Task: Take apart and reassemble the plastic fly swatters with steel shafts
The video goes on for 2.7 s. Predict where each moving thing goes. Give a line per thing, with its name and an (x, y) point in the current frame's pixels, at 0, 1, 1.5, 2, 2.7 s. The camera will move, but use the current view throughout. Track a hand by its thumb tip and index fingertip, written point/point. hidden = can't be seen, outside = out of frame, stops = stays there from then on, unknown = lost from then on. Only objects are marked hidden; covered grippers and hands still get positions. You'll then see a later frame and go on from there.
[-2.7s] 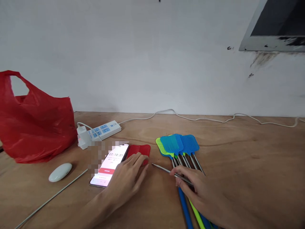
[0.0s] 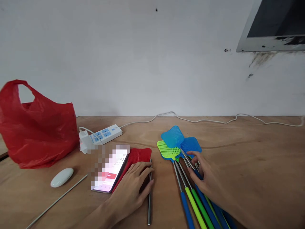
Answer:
blue swatter head: (173, 137) (196, 130) (211, 147) (198, 148) (213, 174)
steel shaft: (188, 161) (193, 166) (182, 168) (169, 164) (166, 188)
blue handle grip: (204, 201) (190, 204) (162, 184) (148, 178) hidden
left hand: (152, 180)/(156, 174) (152, 179)/(156, 178) (156, 185)/(158, 188) (152, 177)/(154, 183) (159, 197)/(153, 201)
right hand: (191, 166)/(186, 157) (192, 154)/(188, 163) (192, 159)/(187, 162) (214, 144)/(232, 124) (175, 186)/(177, 188)

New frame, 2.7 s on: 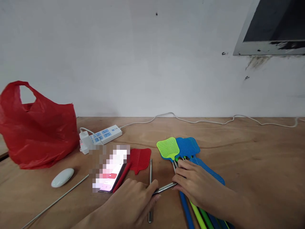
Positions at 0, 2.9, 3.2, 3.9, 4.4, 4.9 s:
blue swatter head: (211, 173) (208, 166) (205, 164) (192, 160) (198, 160) (194, 160)
steel shaft: (166, 187) (171, 173) (169, 173) (164, 178) (169, 183) (160, 165)
blue handle grip: hidden (141, 183) (141, 184) (148, 187) (147, 203) (129, 214)
right hand: (174, 185)/(177, 187) (200, 153)/(200, 152) (198, 152)/(195, 150) (193, 161)/(196, 171) (203, 162)/(205, 172) (198, 157)/(199, 155)

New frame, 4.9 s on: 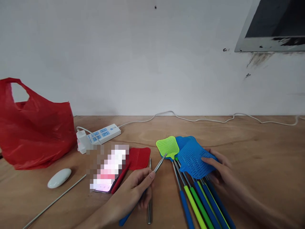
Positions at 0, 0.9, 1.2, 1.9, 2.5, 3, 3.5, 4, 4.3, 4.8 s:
blue swatter head: (194, 160) (163, 161) (163, 161) (163, 161) (163, 161) (163, 161) (163, 161) (163, 161) (163, 161) (166, 159)
steel shaft: (159, 165) (172, 180) (172, 177) (179, 181) (185, 169) (191, 167) (195, 168) (196, 171) (200, 178) (200, 181)
blue handle grip: (127, 216) hidden hidden (159, 197) (164, 181) (164, 192) (136, 171) (128, 174) (123, 178) (123, 178)
left hand: (159, 171)/(153, 187) (168, 188)/(159, 205) (165, 187)/(165, 198) (167, 191)/(155, 208) (157, 187)/(160, 189) (167, 190)/(151, 207) (132, 175)/(131, 180) (128, 176)/(128, 170) (156, 177)/(155, 165) (170, 169)/(160, 158)
right hand: (199, 156)/(199, 155) (174, 176)/(169, 175) (180, 168)/(176, 171) (185, 172)/(180, 176) (190, 163)/(182, 170) (199, 155)/(193, 162) (201, 153)/(196, 161) (199, 151)/(196, 163) (197, 154)/(198, 170) (197, 157)/(197, 172)

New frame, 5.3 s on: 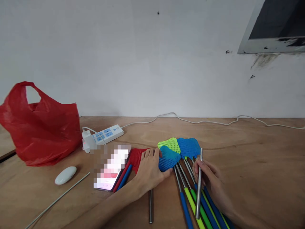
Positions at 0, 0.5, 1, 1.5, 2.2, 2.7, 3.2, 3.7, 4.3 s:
steel shaft: (151, 200) (151, 200) (151, 200) (151, 200) (151, 200) (151, 200) (151, 200) (151, 200) (149, 187)
blue swatter head: (168, 158) (168, 156) (156, 147) (144, 155) (145, 156) (144, 160) stops
steel shaft: (200, 184) (199, 184) (200, 184) (199, 184) (202, 181) (194, 181) (186, 189) (163, 191) (154, 191)
left hand: (170, 169)/(162, 159) (170, 170)/(162, 158) (157, 156)/(151, 144) (152, 162)/(139, 156) (141, 170)/(149, 162) (153, 176)/(147, 185) (154, 185)/(147, 196) (157, 182)/(147, 195) (156, 185)/(149, 193)
right hand: (196, 158)/(197, 175) (197, 159)/(196, 175) (197, 159)/(197, 176) (196, 160)/(196, 176) (200, 158)/(199, 173) (191, 158)/(192, 173) (179, 172)/(179, 168) (172, 155)/(171, 155) (178, 167)/(185, 173)

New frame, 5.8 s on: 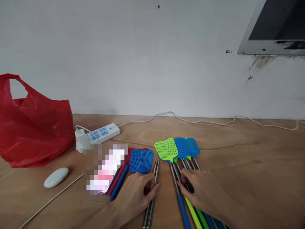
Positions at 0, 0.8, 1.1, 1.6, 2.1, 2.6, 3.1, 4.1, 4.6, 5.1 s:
steel shaft: (154, 194) (156, 194) (162, 196) stops
lime green swatter with steel shaft: (166, 149) (171, 129) (185, 128) (205, 136) (188, 132) (209, 146) (202, 148) (215, 159) (220, 174) (224, 168)
lime green handle grip: (193, 212) (212, 195) (201, 196) (177, 187) (213, 205) (161, 179) (160, 173) hidden hidden hidden
left hand: (157, 184)/(148, 193) (158, 186)/(149, 194) (158, 185)/(150, 194) (159, 178)/(149, 191) (159, 181)/(150, 192) (158, 173)/(156, 195) (157, 173)/(153, 188) (152, 188)/(145, 197) (155, 197)/(148, 202) (143, 196)/(137, 202)
right hand: (181, 181)/(185, 186) (189, 158)/(189, 164) (191, 155)/(187, 158) (192, 154)/(190, 157) (195, 153)/(192, 160) (189, 158)/(182, 160) (189, 172)/(182, 171) (195, 172)/(191, 178) (179, 188)/(182, 190) (194, 177)/(197, 185)

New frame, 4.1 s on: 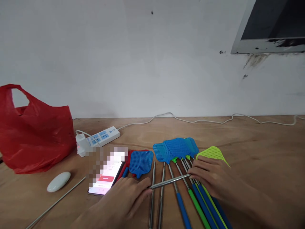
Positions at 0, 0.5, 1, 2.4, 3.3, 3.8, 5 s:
lime green swatter with steel shaft: (212, 157) (217, 172) (221, 165) (213, 169) (200, 178) (198, 178) (212, 149)
lime green handle grip: hidden hidden hidden (132, 194) (150, 193) (149, 194) (134, 184)
left hand: (151, 188)/(145, 198) (155, 196)/(149, 203) (144, 196)/(138, 203) (136, 195)/(129, 203) (152, 194)/(146, 203) (156, 195)/(147, 204) (137, 183)/(131, 198)
right hand: (193, 171)/(190, 177) (178, 187)/(181, 189) (192, 176)/(196, 183) (205, 155)/(205, 156) (193, 160)/(195, 161) (193, 160)/(192, 149) (202, 165)/(188, 164)

